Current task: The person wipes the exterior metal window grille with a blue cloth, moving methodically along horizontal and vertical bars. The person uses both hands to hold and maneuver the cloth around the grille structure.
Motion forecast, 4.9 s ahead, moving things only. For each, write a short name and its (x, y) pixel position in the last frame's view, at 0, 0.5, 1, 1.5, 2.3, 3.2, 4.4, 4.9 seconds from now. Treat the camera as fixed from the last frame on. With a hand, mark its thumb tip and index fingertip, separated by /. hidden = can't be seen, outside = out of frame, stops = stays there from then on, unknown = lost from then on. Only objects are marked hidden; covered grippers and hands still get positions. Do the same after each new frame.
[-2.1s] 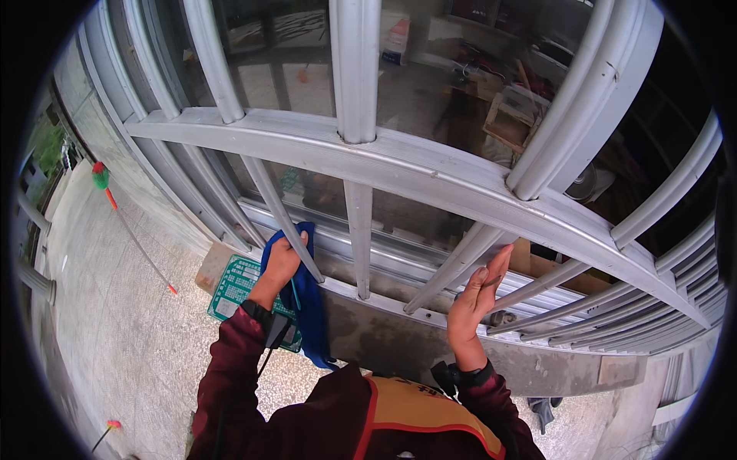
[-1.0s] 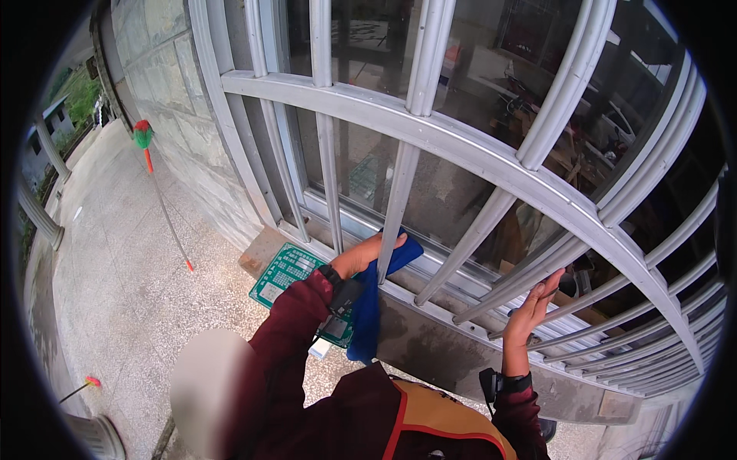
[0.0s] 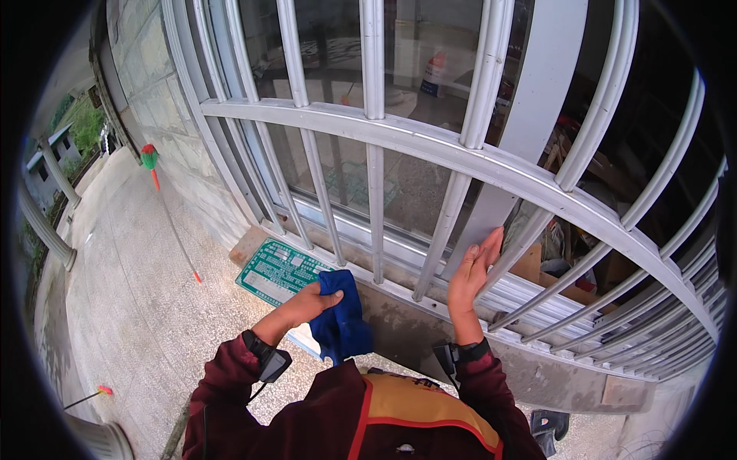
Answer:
blue cloth: (342, 316) (364, 291) (367, 291) (370, 275) (370, 293) (340, 298) (394, 308) (393, 283)
left hand: (344, 293)/(349, 293) (361, 240)/(365, 245) (371, 245)/(364, 260) (378, 260)/(371, 269) (386, 271)/(379, 271) (331, 284)/(345, 274) (401, 258)/(395, 273) (408, 264)/(396, 267)
right hand: (476, 247)/(498, 229) (477, 248)/(499, 230) (481, 250)/(505, 233) (489, 258)/(509, 247) (484, 257)/(508, 239) (478, 248)/(501, 231) (470, 248)/(494, 228) (468, 251)/(494, 230)

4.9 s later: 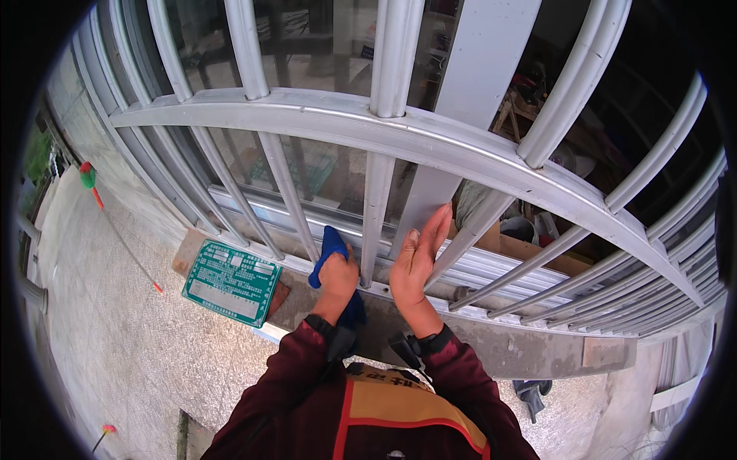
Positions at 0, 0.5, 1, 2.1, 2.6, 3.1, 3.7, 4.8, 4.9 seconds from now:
blue cloth: (340, 270) (340, 259) (345, 260) (353, 294) (356, 295) (357, 294) (352, 295) (348, 296) (342, 298)
left hand: (353, 248)/(341, 251) (357, 252)/(344, 229) (358, 251)/(350, 235) (382, 258)/(377, 256) (386, 255)/(377, 256) (378, 258)/(372, 258) (376, 254)/(371, 254) (356, 259)/(360, 258) (342, 259)/(344, 255)

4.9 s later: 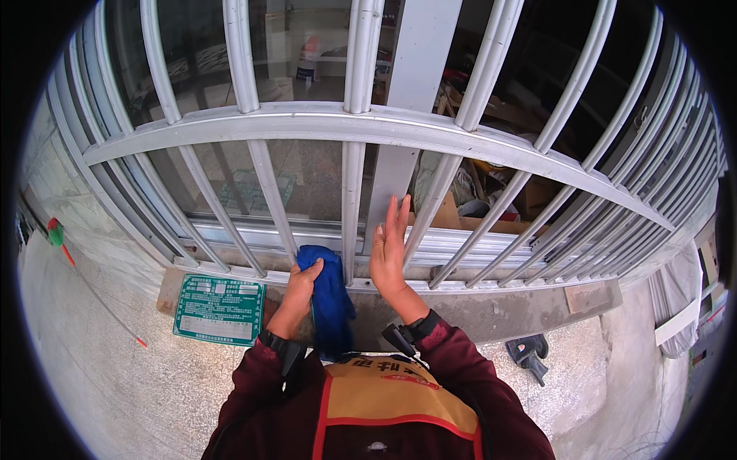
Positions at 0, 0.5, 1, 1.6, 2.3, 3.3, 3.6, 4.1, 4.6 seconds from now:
blue cloth: (329, 299) (322, 311) (381, 304) (359, 293) (364, 289) (370, 294) (372, 290) (368, 290) (365, 292)
left hand: (321, 262)/(322, 259) (307, 290)/(316, 283) (364, 336)/(373, 329) (351, 296)/(340, 278) (366, 309)/(357, 291) (374, 309)/(368, 290) (382, 309)/(377, 290) (377, 308)/(372, 296) (372, 305)/(371, 298)
right hand: (379, 230)/(396, 198) (380, 312)/(381, 298) (389, 333)/(383, 331) (370, 286)/(374, 286) (373, 272)/(375, 272) (383, 271)/(378, 266) (386, 265)/(382, 260) (379, 269)/(377, 263) (378, 269)/(376, 259)

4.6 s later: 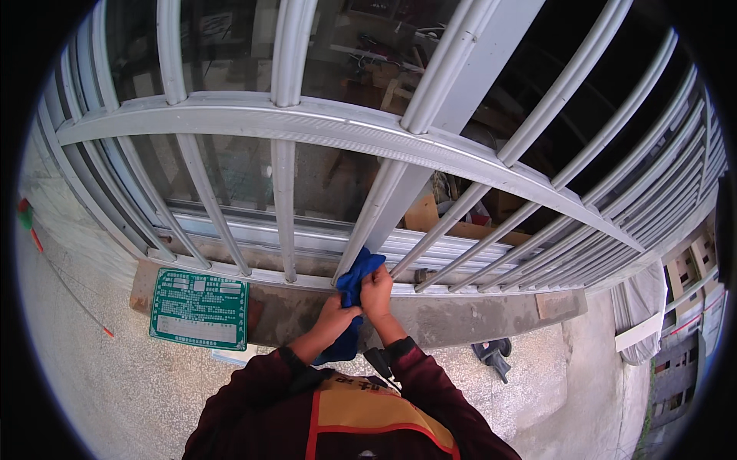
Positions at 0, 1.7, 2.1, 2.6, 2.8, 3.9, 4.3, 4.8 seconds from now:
blue cloth: (352, 293) (345, 296) (350, 311) (352, 352) (348, 364) (339, 370) (363, 386) (398, 354)
thin metal tool: hidden hidden (367, 316) (382, 359) (373, 363) (398, 363) (413, 363) (504, 351)
left hand: (360, 307)/(359, 300) (344, 308)/(341, 309) (346, 314)/(347, 322) (361, 359)/(367, 360) (348, 372)/(357, 367) (320, 349)/(325, 346) (323, 363)/(322, 366) (348, 361)/(364, 347)
right hand: (366, 270)/(364, 260) (351, 283)/(350, 279) (367, 319)/(362, 316) (388, 361)/(381, 360) (385, 368)/(379, 367) (366, 402)/(366, 392) (401, 389)/(399, 385) (425, 377)/(462, 331)

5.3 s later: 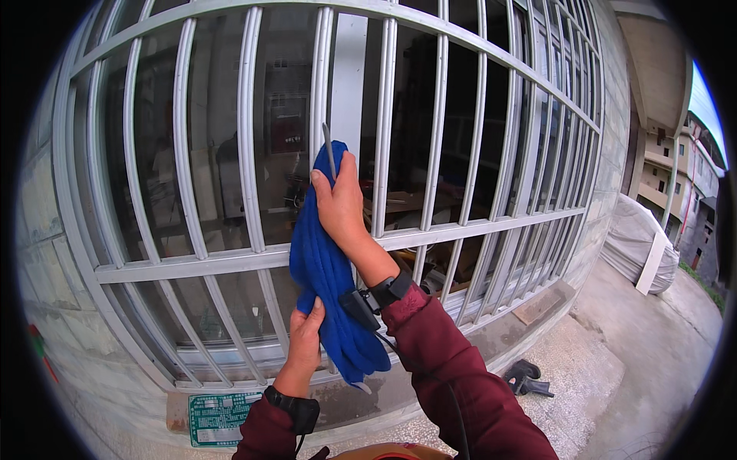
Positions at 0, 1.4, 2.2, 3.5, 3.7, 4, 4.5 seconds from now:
blue cloth: (328, 276) (430, 279) (438, 285) (428, 297) (405, 306) (348, 301) (326, 315)
thin metal tool: (329, 155) (420, 249) (420, 275) (410, 267) (358, 277) (327, 290) (265, 284)
left hand: (318, 303)/(329, 293) (430, 310)/(426, 309) (443, 308)/(442, 309) (430, 317)/(430, 320) (402, 320)/(404, 325) (366, 324)/(368, 327) (331, 326)/(338, 332)
right hand: (320, 174)/(340, 157) (432, 242)/(433, 231) (436, 260)/(434, 242) (419, 252)/(412, 238) (381, 257)/(371, 248) (345, 264)/(333, 255) (290, 264)/(281, 253)

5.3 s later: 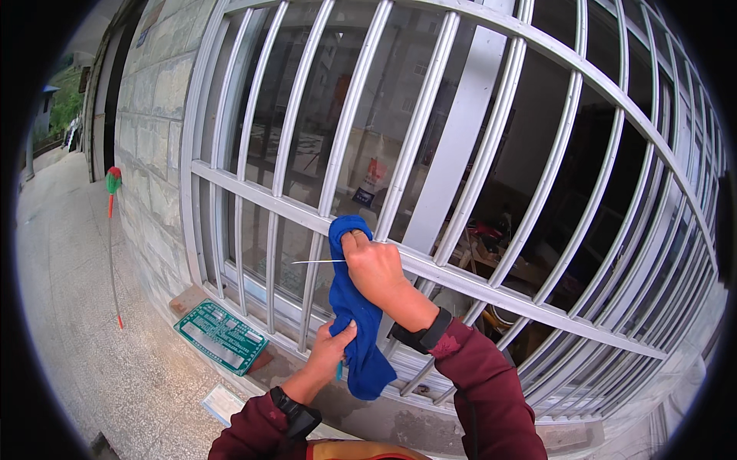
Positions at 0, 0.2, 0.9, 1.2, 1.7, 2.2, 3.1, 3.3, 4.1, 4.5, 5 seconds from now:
blue cloth: (357, 310) (388, 316) (377, 311) (305, 269) (264, 246) (224, 222) (312, 265) (329, 304) (436, 410) (482, 442) (496, 355)
thin metal tool: (320, 261) (371, 301) (359, 292) (287, 252) (258, 226) (204, 195) (399, 232) (437, 282) (521, 399) (501, 384) (472, 364)
turquoise-handled cleaning tool: (340, 370) hidden hidden hidden hidden (223, 261) hidden hidden hidden hidden hidden
left hand: (358, 323)/(359, 335) (396, 342)/(397, 347) (383, 333)/(382, 343) (310, 292)/(314, 303) (266, 264)/(266, 278) (224, 225)/(235, 224) (268, 313)/(282, 313) (274, 344)/(287, 328) (386, 394)/(363, 396) (455, 386)/(442, 398) (455, 376)/(460, 381)
right hand: (358, 255)/(355, 245) (399, 288)/(394, 277) (388, 279)/(380, 267) (312, 239)/(302, 228) (275, 211)/(267, 206) (218, 183)/(217, 179) (364, 232)/(349, 212) (405, 285)/(381, 252) (504, 393)/(490, 400) (553, 432)/(537, 443) (495, 335)/(505, 333)

